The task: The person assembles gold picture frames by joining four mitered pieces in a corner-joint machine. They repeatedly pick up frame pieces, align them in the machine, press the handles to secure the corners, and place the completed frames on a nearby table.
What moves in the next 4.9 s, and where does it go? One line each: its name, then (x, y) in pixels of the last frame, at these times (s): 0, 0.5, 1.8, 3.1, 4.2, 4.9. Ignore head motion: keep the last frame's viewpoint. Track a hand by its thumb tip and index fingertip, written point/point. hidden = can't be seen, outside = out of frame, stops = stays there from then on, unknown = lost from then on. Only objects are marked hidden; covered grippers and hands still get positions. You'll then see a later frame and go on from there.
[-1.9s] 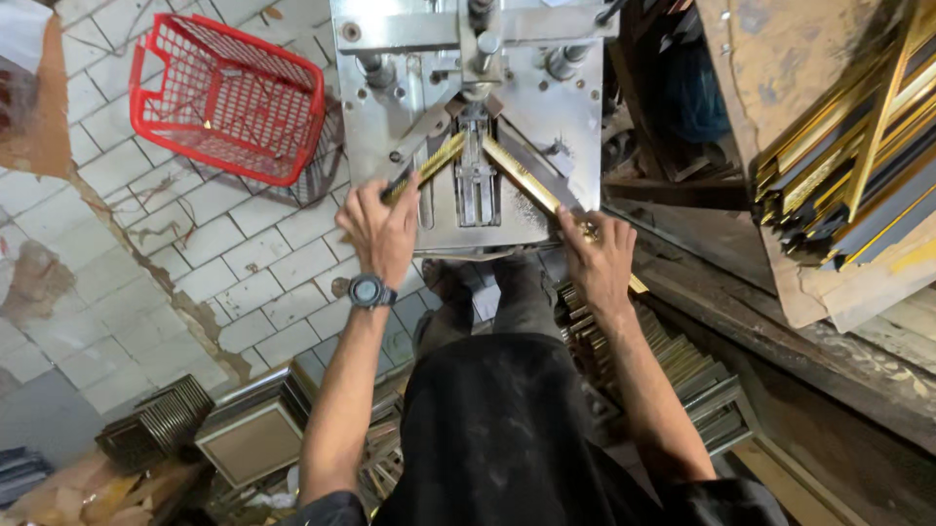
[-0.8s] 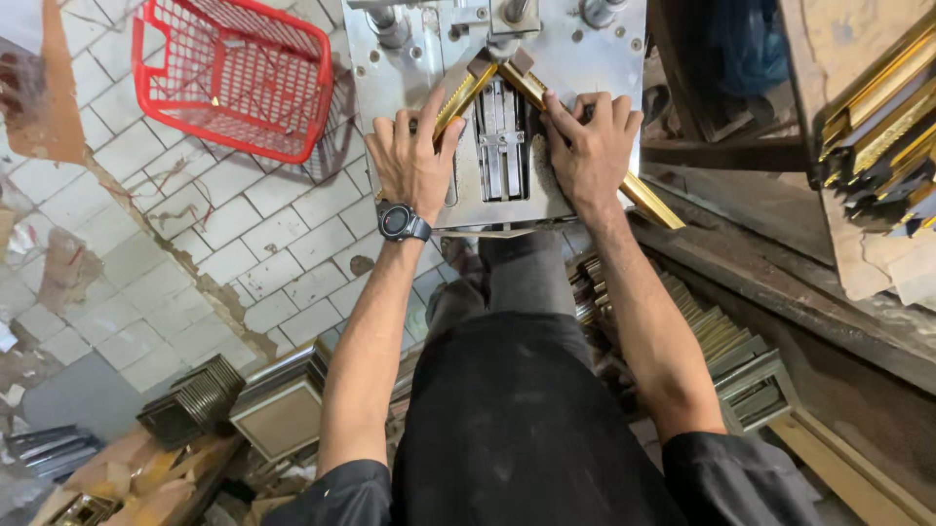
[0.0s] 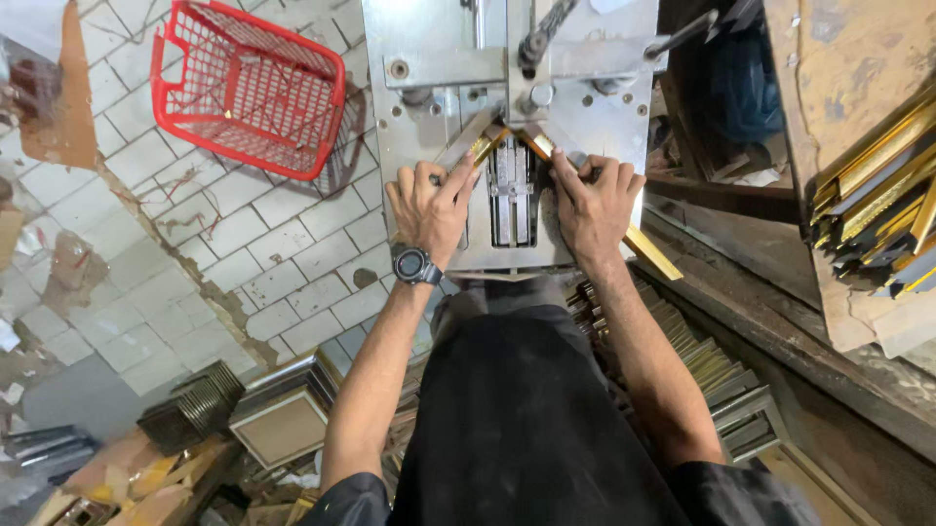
short gold frame piece: (468, 161) (464, 148) (507, 371) (426, 330) (421, 346) (424, 341)
long gold frame piece: (600, 205) (596, 189) (707, 366) (450, 198) (444, 209) (444, 212)
L-shaped gold frame half: outside outside outside (562, 305) (569, 327) (561, 311)
left hand: (474, 173)/(472, 151) (459, 182)/(451, 162) (642, 334)/(651, 304) (464, 200)/(469, 170) (489, 179)/(486, 158) (492, 171)/(489, 150)
right hand: (558, 170)/(558, 146) (572, 203)/(595, 150) (743, 290)/(715, 273) (582, 176)/(582, 152) (580, 189)/(579, 165) (588, 184)/(579, 152)

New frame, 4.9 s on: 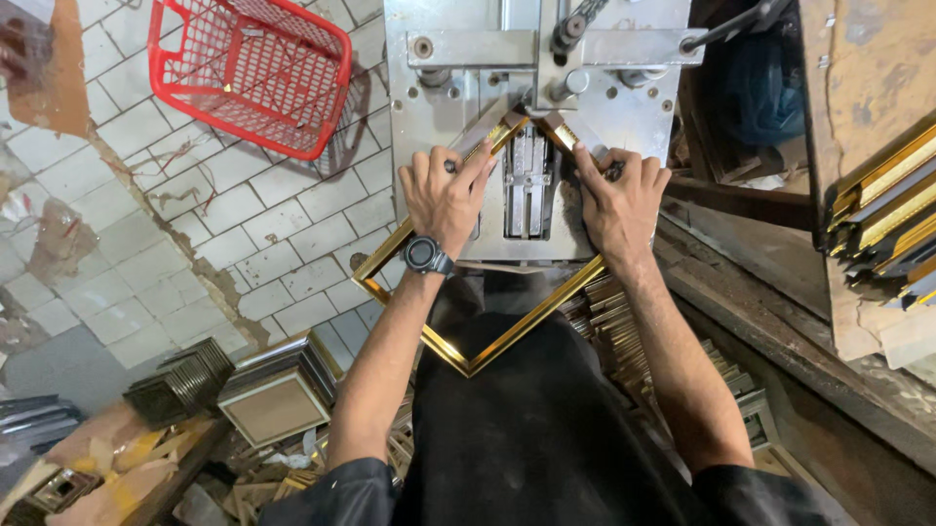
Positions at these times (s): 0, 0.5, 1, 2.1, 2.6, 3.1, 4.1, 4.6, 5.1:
short gold frame piece: (412, 327) (396, 284) (524, 236) (588, 134) (580, 124) (597, 143) (624, 139) (828, 275) hidden
long gold frame piece: (439, 197) (465, 163) (487, 327) (580, 283) (572, 275) (574, 299) (561, 311) (595, 318) hidden
L-shaped gold frame half: (553, 300) (525, 311) (385, 221) (453, 183) (453, 175) (458, 186) (478, 172) (650, 146) hidden
left hand: (489, 158)/(487, 136) (436, 337)/(446, 327) (302, 286)/(310, 268) (503, 153)/(500, 121) (498, 141)/(496, 117) (510, 152)/(480, 119) (467, 197)/(426, 162) (482, 270)/(434, 240) (574, 173)/(559, 149)
right hand: (585, 177)/(577, 144) (609, 194)/(607, 147) (523, 290)/(533, 279) (599, 156)/(596, 134) (596, 158)/(589, 130) (600, 166)/(609, 155) (623, 179)/(636, 147) (671, 318)/(658, 309) outside

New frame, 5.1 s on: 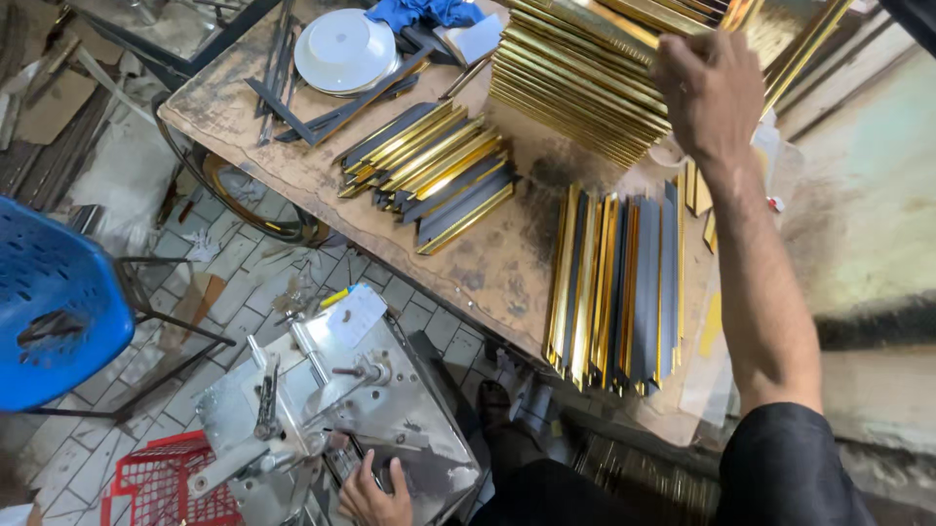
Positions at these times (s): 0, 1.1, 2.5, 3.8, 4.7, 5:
short gold frame piece: hidden hidden (463, 351) (451, 379) (311, 435) (305, 434)
long gold frame piece: hidden hidden hidden (708, 294) (424, 408) (422, 404)
left hand: (395, 464)/(371, 456) (383, 486)/(363, 480) (468, 353)/(455, 330) (440, 421)/(429, 402) (312, 451)/(297, 435) (307, 449)/(292, 434)
right hand: (659, 82)/(665, 73) (365, 155)/(366, 133) (486, 317)/(481, 298) (692, 307)/(689, 278) (387, 402)/(373, 391) (389, 398)/(368, 389)

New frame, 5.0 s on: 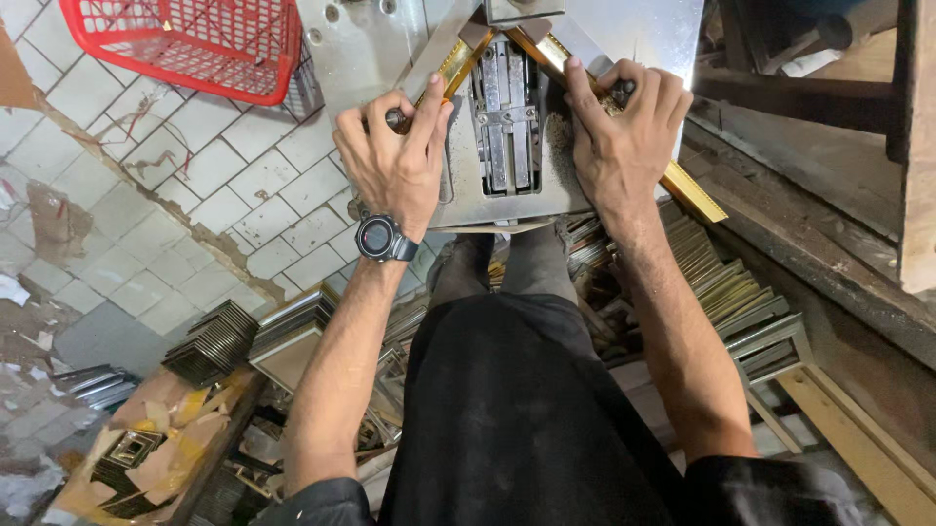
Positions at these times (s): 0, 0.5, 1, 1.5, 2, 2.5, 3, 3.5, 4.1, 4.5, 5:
short gold frame piece: (443, 80) (449, 155) (455, 111) (473, 109) outside hidden hidden hidden hidden hidden hidden
long gold frame piece: (617, 126) (620, 125) (619, 142) (617, 145) (895, 197) outside stops
short gold frame piece: hidden hidden hidden hidden hidden hidden outside (597, 145) (490, 31) (505, 39) (503, 70)
long gold frame piece: hidden hidden hidden hidden hidden outside outside (819, 208) (653, 108) (661, 109) (673, 121)
left hand: (449, 114)/(439, 80) (460, 108)/(453, 77) (462, 111)/(464, 79) (464, 115)/(464, 85) (468, 277)/(461, 257) outside outside (501, 153)/(516, 116) (482, 86)/(475, 47) (488, 82)/(482, 47) (496, 88)/(496, 53)
right hand: (591, 95)/(576, 63) (577, 99)/(579, 70) (584, 103)/(580, 73) (575, 112)/(577, 79) (875, 334)/outside outside outside (774, 225)/(805, 191) (611, 71)/(608, 32) (618, 73)/(615, 32) (621, 80)/(623, 45)

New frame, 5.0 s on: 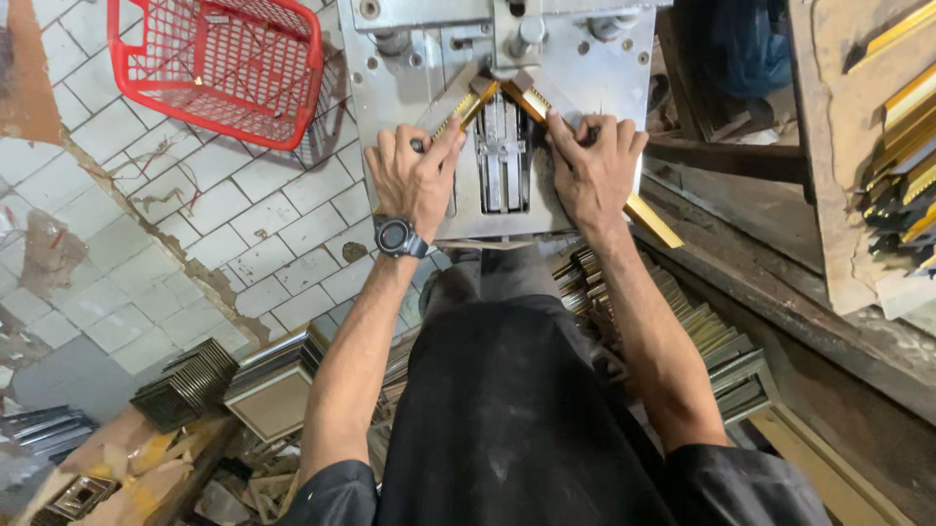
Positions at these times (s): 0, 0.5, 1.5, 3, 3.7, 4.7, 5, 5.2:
short gold frame piece: hidden hidden hidden (576, 145) (583, 93) (607, 127) (604, 117) (587, 148)
long gold frame piece: (895, 32) (895, 32) (895, 32) (563, 291) (564, 269) (570, 283) (574, 276) (569, 283)
short gold frame piece: (455, 120) (453, 124) (394, 285) (417, 324) (441, 284) (439, 322) (437, 313) (431, 330)
long gold frame piece: (592, 164) (594, 174) (482, 236) (429, 172) (437, 165) (449, 179) stops
left hand: (460, 140)/(458, 115) (461, 140)/(461, 116) (458, 237)/(460, 210) (437, 182)/(443, 151) (478, 135)/(474, 108) (496, 139)/(497, 118) (499, 136)/(497, 113) (486, 184)/(464, 163)
right hand: (554, 135)/(551, 111) (550, 139)/(561, 105) (890, 113)/(922, 73) (586, 161)/(589, 137) (596, 139)/(574, 100) (593, 141)/(588, 112) (597, 135)/(593, 107) (599, 131)/(599, 103)

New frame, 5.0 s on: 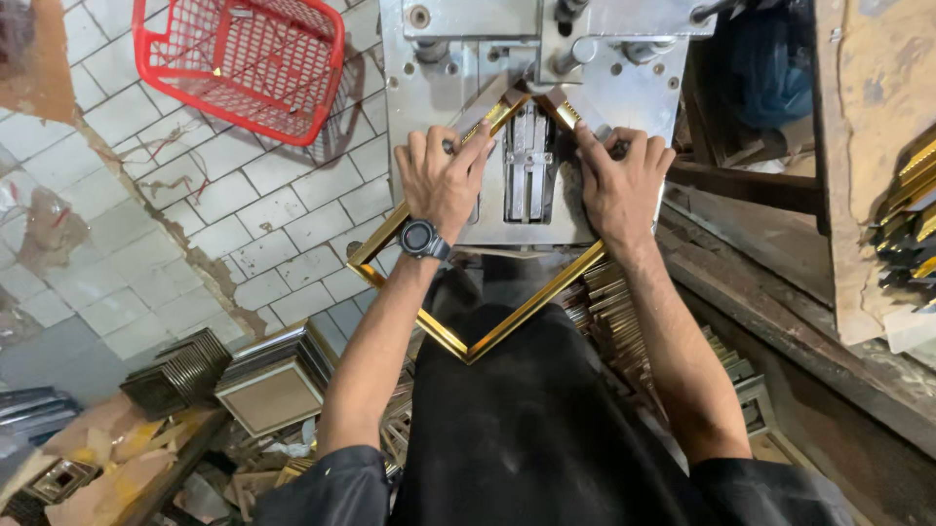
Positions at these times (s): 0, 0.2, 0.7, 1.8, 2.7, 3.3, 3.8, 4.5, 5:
short gold frame piece: (579, 127) (564, 147) (543, 248) (401, 366) (425, 287) (408, 326) (397, 343) (402, 350) (423, 428)
long gold frame piece: (551, 289) (546, 296) (460, 348) (427, 199) (422, 187) (418, 203) (426, 194) (423, 218) (462, 219)
short gold frame piece: (409, 311) (408, 316) (332, 298) (561, 152) (566, 146) (556, 152) (566, 152) (562, 176) (608, 200)
long gold frame piece: (437, 177) (436, 179) (415, 190) (552, 319) (551, 283) (547, 306) (541, 310) (541, 320) (536, 358)
left hand: (487, 147)/(486, 124) (471, 192)/(450, 169) (369, 353)/(380, 345) (462, 184)/(458, 159) (455, 164)/(456, 138) (460, 173)/(457, 146) (474, 165)/(470, 141) (468, 187)/(469, 167) (408, 266)/(385, 265)
right hand: (582, 154)/(579, 127) (584, 150)/(584, 123) (462, 213)/(465, 169) (573, 187)/(567, 161) (591, 172)/(564, 139) (590, 181)/(567, 151) (568, 176)/(571, 156) (561, 191)/(573, 183) (598, 272)/(615, 230)

